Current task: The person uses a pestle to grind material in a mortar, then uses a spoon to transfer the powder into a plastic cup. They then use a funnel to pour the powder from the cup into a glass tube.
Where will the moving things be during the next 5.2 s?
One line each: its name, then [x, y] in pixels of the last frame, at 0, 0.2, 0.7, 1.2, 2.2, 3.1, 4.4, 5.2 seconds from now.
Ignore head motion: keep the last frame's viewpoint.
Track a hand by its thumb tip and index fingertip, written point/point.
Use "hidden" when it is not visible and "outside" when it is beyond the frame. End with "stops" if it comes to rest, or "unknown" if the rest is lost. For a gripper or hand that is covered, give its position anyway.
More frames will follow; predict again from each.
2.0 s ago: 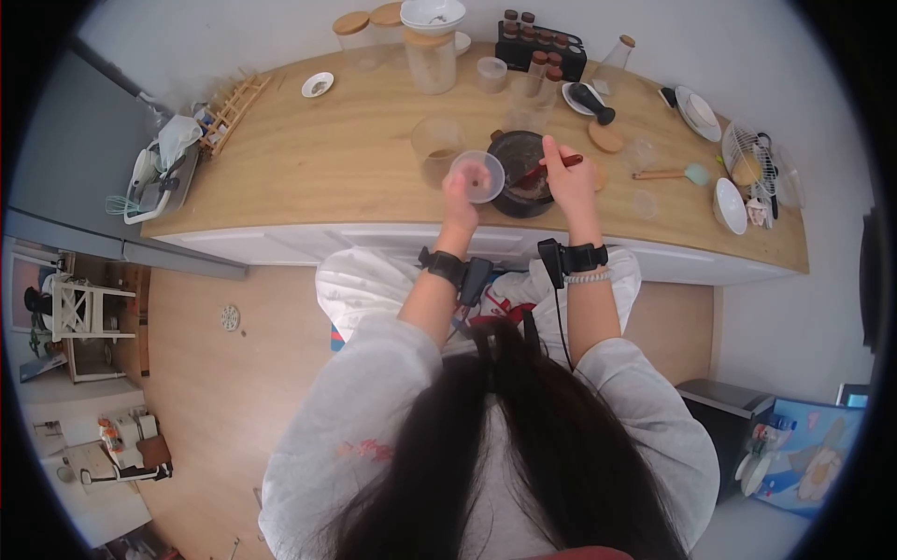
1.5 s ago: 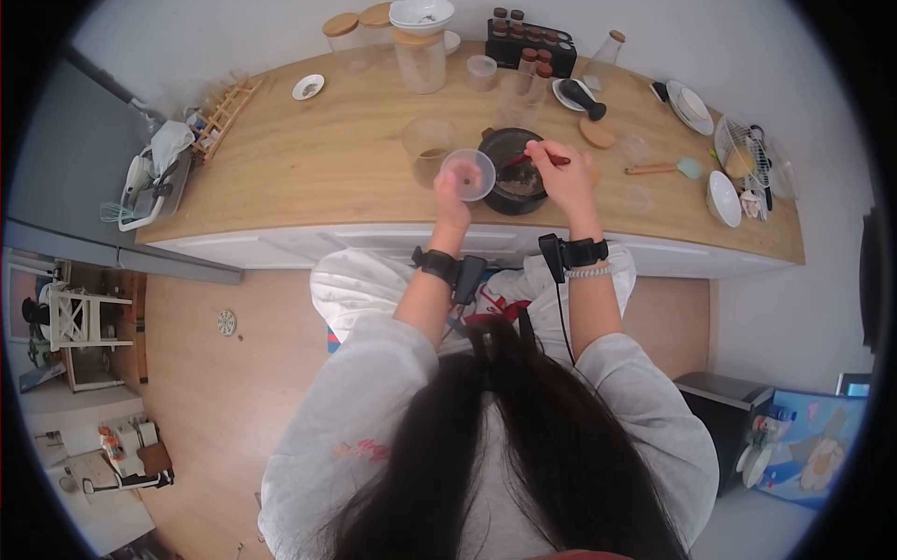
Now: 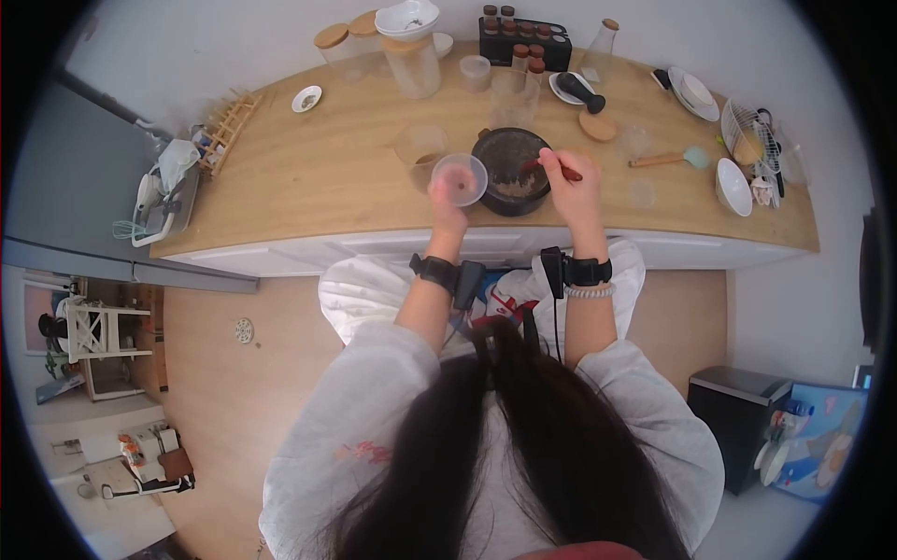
red spoon: [551, 168] [552, 172] [545, 180] [538, 177] [530, 165] [531, 174] [506, 150] [524, 149]
right hand: [543, 153]/[546, 167] [548, 154]/[548, 170] [540, 162]/[543, 172] [535, 154]/[536, 174] [532, 145]/[528, 163] [519, 152]/[527, 169] [481, 125]/[510, 154] [526, 107]/[524, 145]

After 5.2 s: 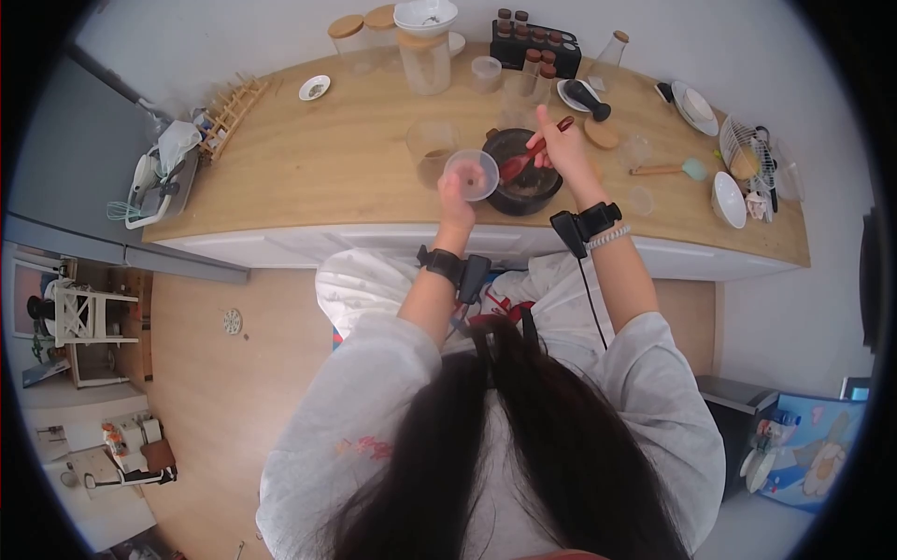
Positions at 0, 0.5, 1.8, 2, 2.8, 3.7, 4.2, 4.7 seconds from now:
red spoon: [535, 150] [538, 152] [549, 144] [519, 156] [549, 163] [551, 158] [551, 161] [537, 161]
right hand: [540, 109]/[535, 146] [545, 114]/[544, 144] [585, 106]/[566, 133] [523, 137]/[524, 151] [548, 148]/[545, 160] [563, 139]/[547, 154] [561, 143]/[547, 157] [535, 151]/[539, 157]

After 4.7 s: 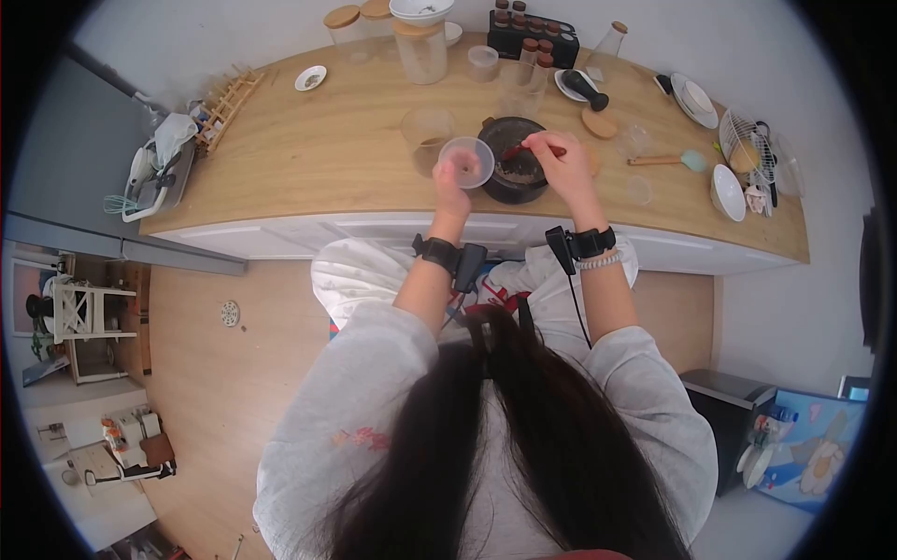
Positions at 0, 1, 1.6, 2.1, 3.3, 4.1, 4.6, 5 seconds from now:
right hand: [530, 138]/[535, 144] [530, 123]/[527, 144] [528, 120]/[526, 144] [546, 116]/[537, 138] [532, 118]/[529, 144] [536, 108]/[528, 139] [515, 110]/[517, 142] [536, 114]/[528, 143]

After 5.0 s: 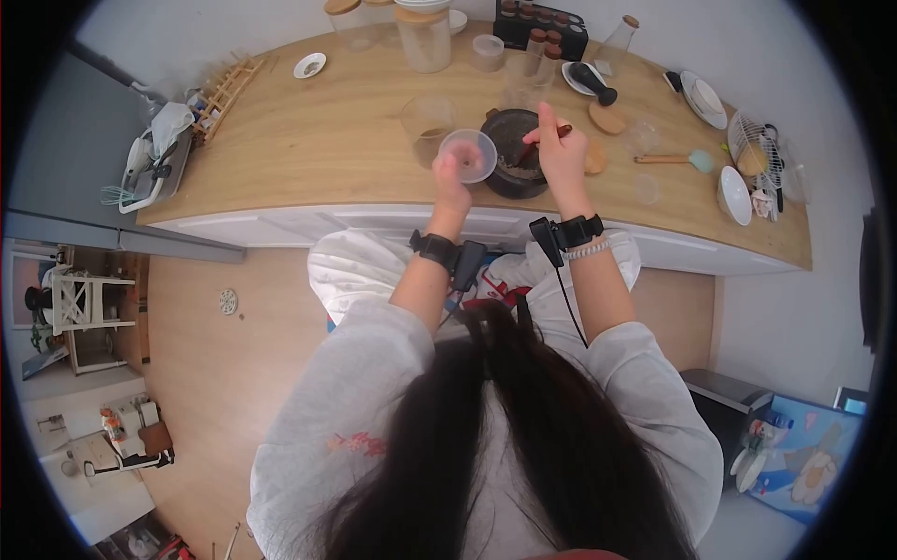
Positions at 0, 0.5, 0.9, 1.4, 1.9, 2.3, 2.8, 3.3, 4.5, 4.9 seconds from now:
red spoon: [540, 144] [539, 144] [541, 144] [552, 145] [564, 153] [563, 156] [553, 163] [541, 168] [544, 167] [554, 159]
right hand: [543, 108]/[534, 138] [541, 107]/[532, 129] [545, 109]/[534, 129] [588, 127]/[561, 142] [595, 133]/[575, 145] [568, 143]/[569, 152] [554, 156]/[557, 156] [536, 166]/[538, 161] [562, 152]/[555, 160] [586, 154]/[572, 157]

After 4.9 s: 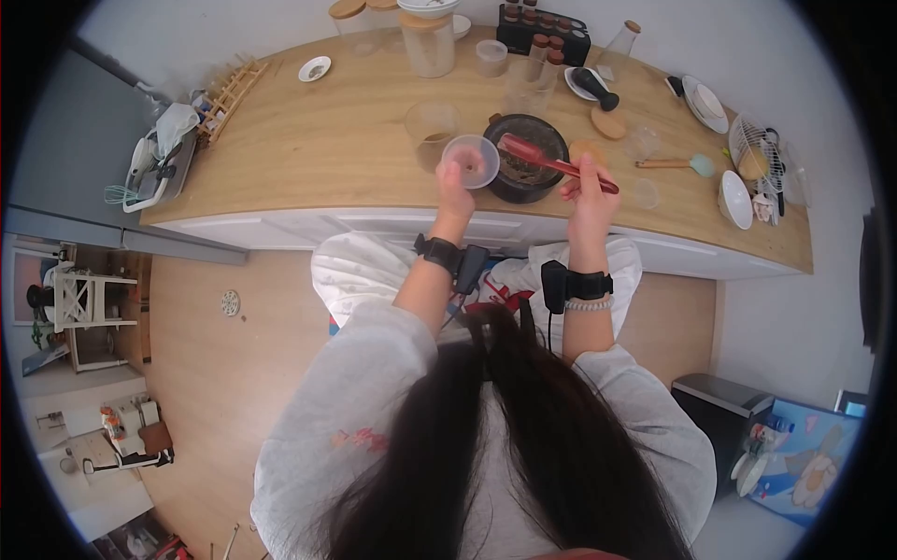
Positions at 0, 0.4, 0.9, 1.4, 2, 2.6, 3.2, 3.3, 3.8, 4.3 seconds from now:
red spoon: [555, 164] [529, 171] [566, 163] [539, 157] [543, 167] [542, 168] [542, 151] [542, 148] [547, 143] [560, 142]
right hand: [587, 158]/[574, 162] [538, 178]/[536, 169] [588, 162]/[585, 157] [538, 154]/[542, 151] [545, 164]/[549, 162] [540, 167]/[546, 165] [545, 131]/[548, 142] [548, 124]/[550, 139] [561, 113]/[563, 132] [599, 121]/[590, 135]

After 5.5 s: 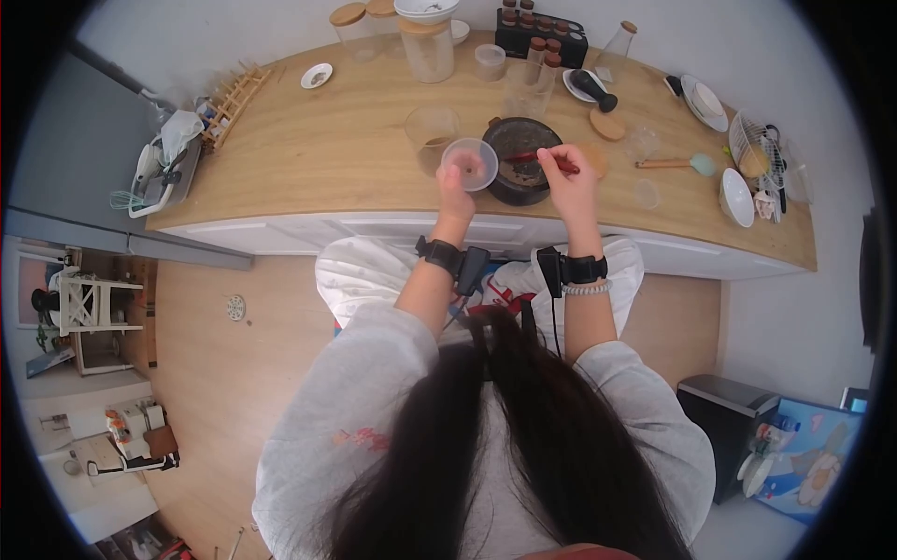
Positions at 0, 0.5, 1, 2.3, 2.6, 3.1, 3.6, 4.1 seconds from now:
red spoon: [540, 158] [548, 168] [549, 161] [555, 135] [551, 141] [553, 135] [536, 145] [536, 150]
right hand: [543, 151]/[547, 156] [554, 153]/[554, 164] [572, 135]/[564, 151] [596, 135]/[579, 137] [586, 140]/[569, 143] [567, 144]/[562, 142] [530, 167]/[535, 153] [532, 173]/[534, 160]

